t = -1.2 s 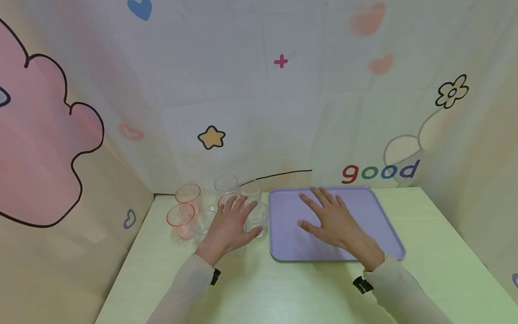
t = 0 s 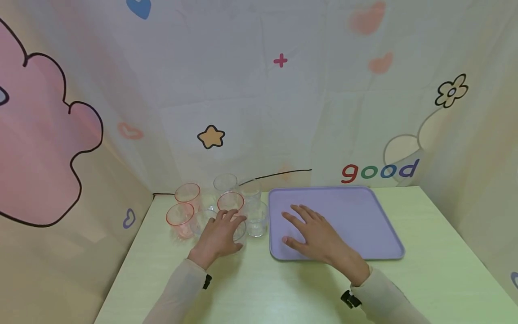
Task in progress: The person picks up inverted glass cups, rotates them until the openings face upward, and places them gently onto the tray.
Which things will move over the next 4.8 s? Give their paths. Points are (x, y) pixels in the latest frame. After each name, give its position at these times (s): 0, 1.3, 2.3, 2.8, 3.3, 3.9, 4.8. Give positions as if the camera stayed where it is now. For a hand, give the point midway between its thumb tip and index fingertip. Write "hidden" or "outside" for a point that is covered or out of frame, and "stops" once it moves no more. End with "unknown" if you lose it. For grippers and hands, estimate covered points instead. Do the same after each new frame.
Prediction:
clear glass cup: (236, 234) (237, 235) (236, 230) (240, 229) (247, 223) (260, 214) (279, 211)
left hand: (248, 227) (244, 227) (245, 224) (245, 223) (248, 219) (257, 210) (272, 206)
right hand: (285, 221) (282, 223) (285, 217) (287, 215) (288, 213) (288, 207) (294, 205)

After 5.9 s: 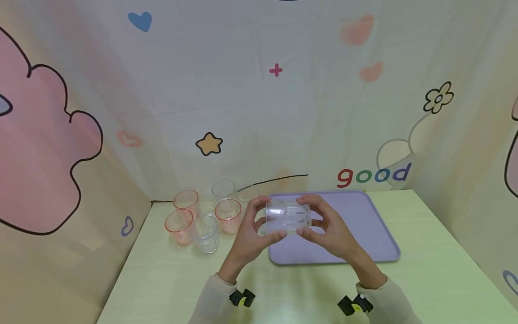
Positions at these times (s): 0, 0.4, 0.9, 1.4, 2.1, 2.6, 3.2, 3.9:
clear glass cup: (287, 217) (288, 218) (290, 215) (299, 209) stops
left hand: (279, 211) (281, 211) (269, 211) (270, 221) (271, 234) (273, 238) stops
right hand: (298, 212) (300, 213) (304, 208) (308, 203) (305, 197) (304, 197) (302, 199) (300, 199)

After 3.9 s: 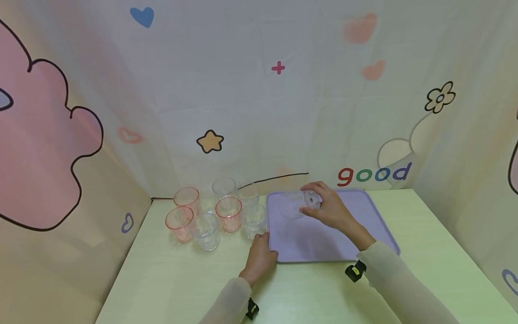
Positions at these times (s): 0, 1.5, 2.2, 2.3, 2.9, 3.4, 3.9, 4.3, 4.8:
clear glass cup: (299, 204) (288, 199) (283, 200) stops
right hand: (301, 198) (289, 189) (284, 190) (282, 191) (278, 189) (274, 189) (278, 186) (283, 187) (295, 191)

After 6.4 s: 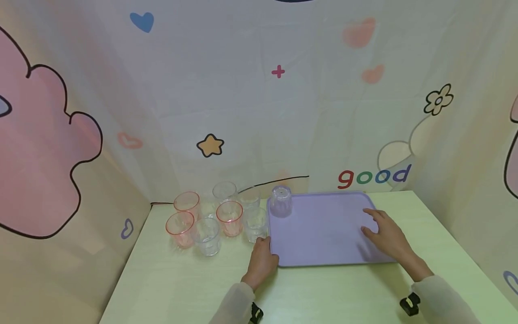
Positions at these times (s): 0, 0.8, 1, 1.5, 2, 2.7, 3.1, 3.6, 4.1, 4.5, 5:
left hand: (273, 242) (273, 242) (273, 242) (274, 243) (275, 244) (280, 240) (279, 234) (276, 230) (272, 225) (269, 221) (270, 218)
right hand: (358, 215) (385, 225) (386, 227) stops

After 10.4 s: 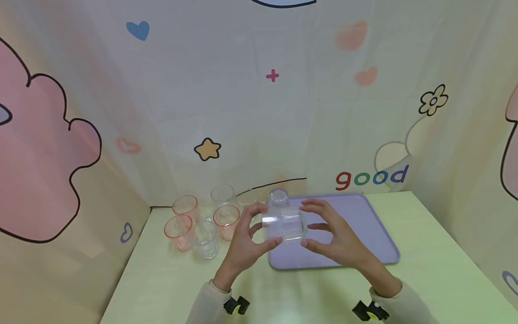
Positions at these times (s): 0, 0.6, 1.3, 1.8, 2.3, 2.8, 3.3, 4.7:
clear glass cup: (283, 224) (288, 229) (293, 224) (301, 218) (308, 209) (312, 203) (312, 198) (305, 199)
left hand: (276, 218) (280, 221) (272, 215) (269, 221) (268, 228) (269, 232) stops
right hand: (301, 220) (297, 224) (302, 218) (309, 211) (313, 202) (313, 196) (311, 191) (306, 191)

